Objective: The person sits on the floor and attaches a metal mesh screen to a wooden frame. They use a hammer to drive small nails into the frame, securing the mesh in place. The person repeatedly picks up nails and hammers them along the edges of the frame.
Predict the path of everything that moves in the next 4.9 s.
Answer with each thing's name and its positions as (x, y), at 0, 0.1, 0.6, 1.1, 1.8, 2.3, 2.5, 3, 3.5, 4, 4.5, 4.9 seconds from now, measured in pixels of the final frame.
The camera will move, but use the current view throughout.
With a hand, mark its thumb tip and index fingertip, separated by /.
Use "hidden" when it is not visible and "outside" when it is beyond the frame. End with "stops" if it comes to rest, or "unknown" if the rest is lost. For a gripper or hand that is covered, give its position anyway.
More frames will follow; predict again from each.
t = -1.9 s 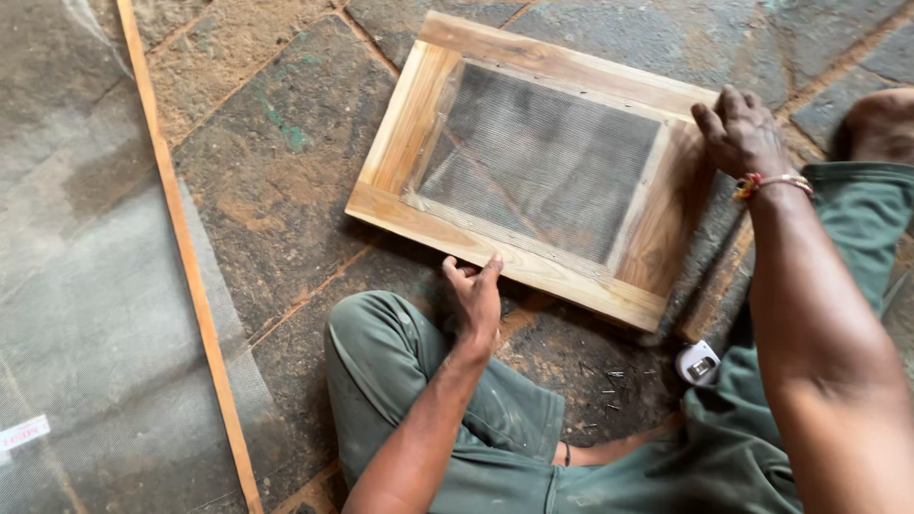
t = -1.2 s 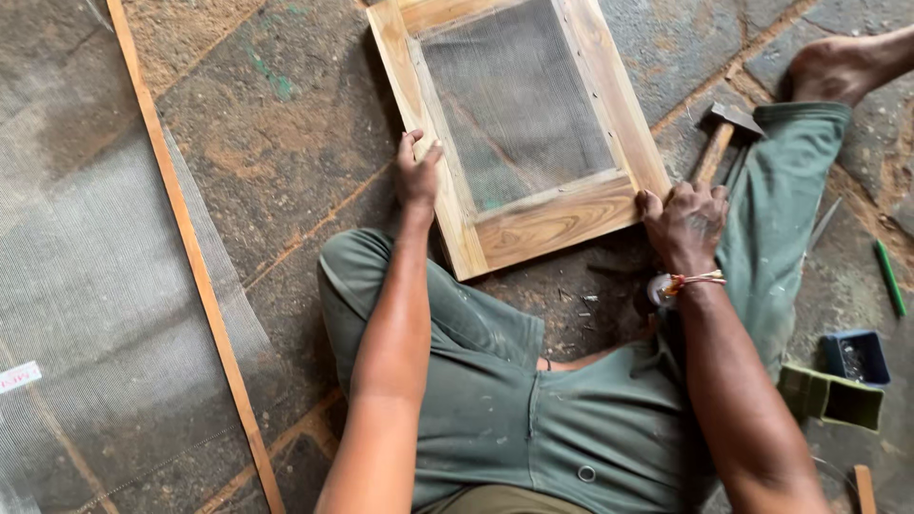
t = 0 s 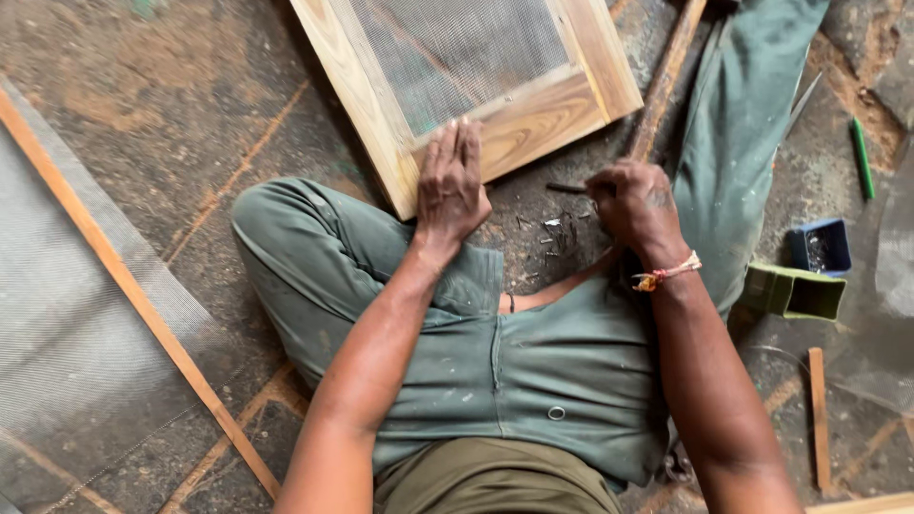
wooden frame with mesh screen: (460, 60) (464, 65) (467, 75) (451, 85) stops
small metal nail: hidden hidden hidden hidden (540, 192) (419, 131) hidden hidden hidden hidden hidden hidden
left hand: (462, 172)/(468, 118) (463, 170)/(470, 115) (488, 170)/(474, 114) (526, 188)/(519, 153) (537, 200)/(544, 186) (413, 124)/(413, 126) (415, 126)/(415, 129) (427, 122)/(424, 128) (430, 128)/(428, 132) (410, 135)/(411, 142) (409, 142)/(406, 149) (415, 137)/(411, 141)
right hand: (589, 181)/(586, 178) (587, 201)/(585, 198) (544, 224)/(559, 220) (551, 226)/(558, 227) (550, 186)/(549, 189) (460, 130)/(452, 118) (467, 126)/(451, 112) (471, 126)/(462, 126) (474, 133)/(466, 132) (464, 135)/(458, 129) stops

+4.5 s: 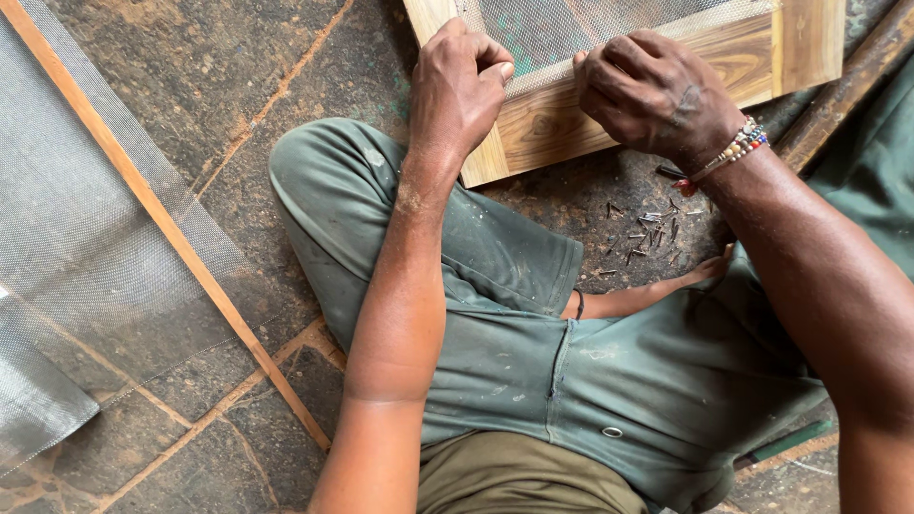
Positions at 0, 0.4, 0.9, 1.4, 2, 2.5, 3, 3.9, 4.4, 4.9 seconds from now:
wooden-handled hammer: (854, 83) (854, 83) (854, 83) outside outside (577, 150) (589, 144) (583, 155) (592, 157) (595, 155)
left hand: (507, 65)/(500, 74) (516, 58)/(509, 64) (512, 68)/(504, 71) (516, 66)/(512, 60) (524, 67)/(519, 66) (525, 63)/(518, 64) (537, 61)/(522, 70) (484, 42)/(482, 34) (499, 44)/(497, 38) (510, 43)/(519, 26)
right hand: (587, 75)/(582, 68) (587, 72)/(585, 64) (585, 74)/(578, 58) outside (851, 120)/outside (581, 219)/(593, 156) (594, 209)/(601, 144) (589, 220)/(599, 164) (599, 220)/(609, 158) (601, 223)/(609, 157)

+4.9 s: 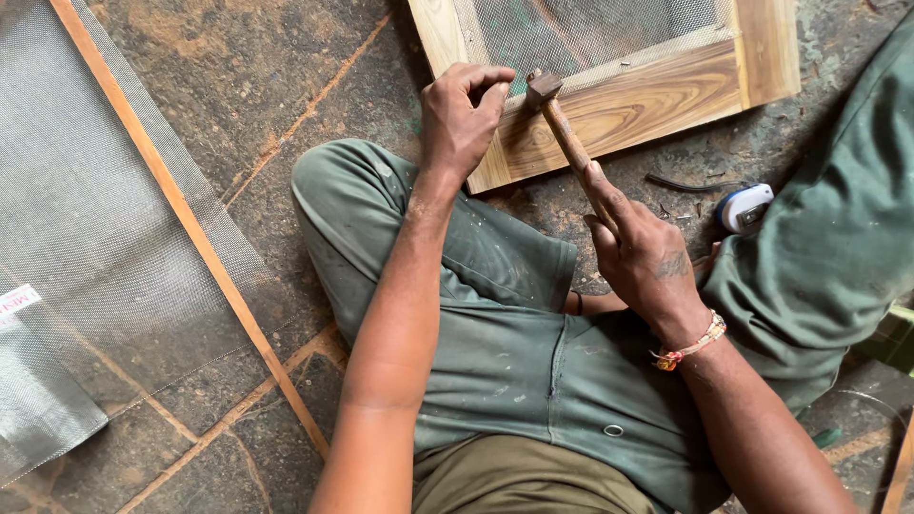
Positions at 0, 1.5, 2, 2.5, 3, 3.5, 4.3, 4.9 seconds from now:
wooden-handled hammer: (580, 163) (578, 161) (577, 156) (560, 158) (558, 160) (560, 164) (554, 160) (564, 156)
small metal nail: (514, 81) (515, 98) (516, 101) (514, 101) (513, 100) hidden hidden hidden
left hand: (501, 84)/(508, 71) (508, 95)/(506, 95) (512, 104)/(507, 103) (512, 102)/(507, 104) (508, 110)/(508, 108) (450, 30)/(388, 12) (453, 32)/(391, 19) (452, 31)/(390, 20)
right hand: (590, 225)/(592, 164) (589, 225)/(593, 168) (588, 226)/(595, 166) (572, 224)/(577, 161) (578, 224)/(579, 167) (571, 228)/(573, 168) (580, 223)/(574, 159) (604, 224)/(596, 159)

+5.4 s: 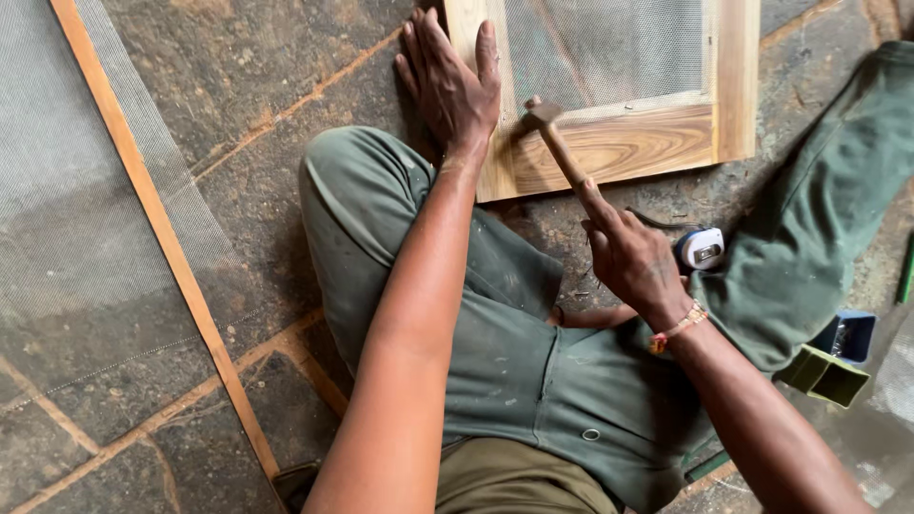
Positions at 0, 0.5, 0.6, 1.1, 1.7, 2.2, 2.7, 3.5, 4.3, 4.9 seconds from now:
wooden-handled hammer: (583, 186) (582, 249) (573, 297) (564, 329) stops
left hand: (486, 29)/outside (485, 24)/(423, 4) (479, 21)/(418, 3) (482, 20)/outside (492, 18)/outside (679, 226)/(690, 209) (672, 206)/(679, 198) (573, 92)/(562, 100) (575, 94)/(570, 94) (575, 89)/(573, 93)
right hand: (589, 231)/(589, 179) (591, 297)/(598, 243) (587, 324)/(579, 277) (703, 230)/(699, 226) (666, 242)/(675, 233) (691, 220)/(673, 217) (691, 213)/(680, 216) (602, 111)/(621, 100) (605, 128)/(598, 112) (603, 137)/(596, 122)

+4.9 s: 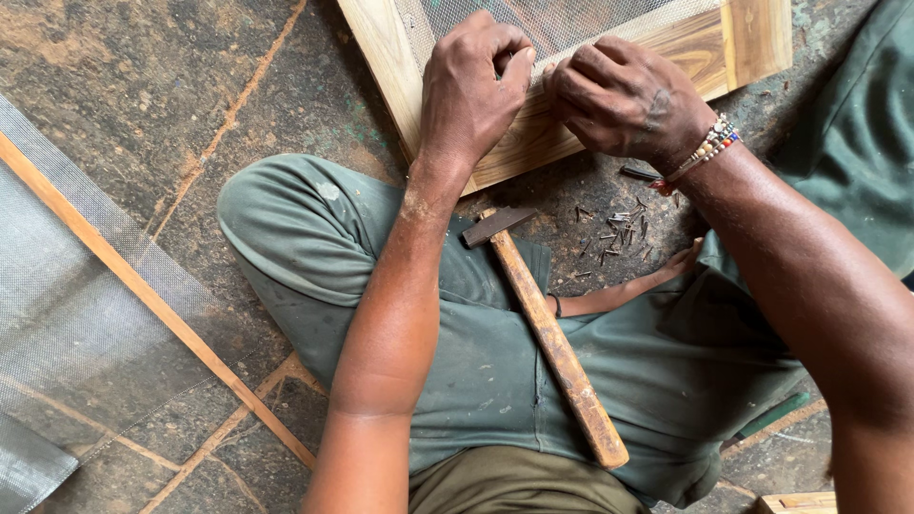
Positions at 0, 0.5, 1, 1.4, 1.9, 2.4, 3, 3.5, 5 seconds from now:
wooden-handled hammer: (547, 328) (547, 328) (547, 328) (547, 328) (586, 319) (654, 184) (605, 163) (599, 150) (583, 165)
left hand: (523, 51)/(522, 55) (523, 53)/(521, 56) (520, 56)/(524, 63) (531, 56)/(527, 58) (531, 63)/(527, 61) (532, 63)/(529, 62) (540, 64)/(526, 65) (540, 64)/(529, 68) outside
right hand: (570, 107)/(556, 92) (569, 108)/(559, 94) (569, 102)/(554, 90) (565, 102)/(558, 86) (555, 304)/(554, 272) (633, 220)/(677, 148) (610, 184)/(616, 113) (614, 177)/(624, 110) (631, 168)/(618, 101)

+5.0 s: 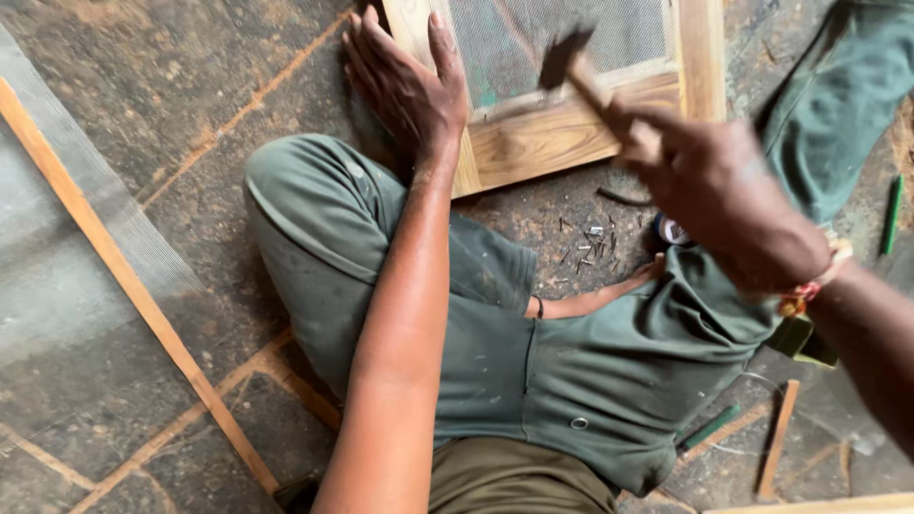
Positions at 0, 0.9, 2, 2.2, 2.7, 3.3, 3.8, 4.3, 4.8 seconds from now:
wooden frame with mesh screen: (557, 69) (557, 69) (557, 69) (557, 69) outside outside (560, 26) (541, 51) (537, 52)
wooden-handled hammer: (621, 126) (618, 93) (784, 168) (775, 159) (842, 109) stops
left hand: (432, 16)/outside (439, 22)/(361, 11) (496, 23)/outside (569, 48)/outside (510, 36)/outside outside outside outside outside
right hand: (629, 159)/(616, 110) (642, 148)/(635, 104) (741, 140)/(768, 115) (730, 143)/(759, 118) (714, 127)/(738, 120) (667, 127)/(691, 140) (664, 189)/(662, 182) (608, 210)/(602, 206) (585, 210)/(588, 212)

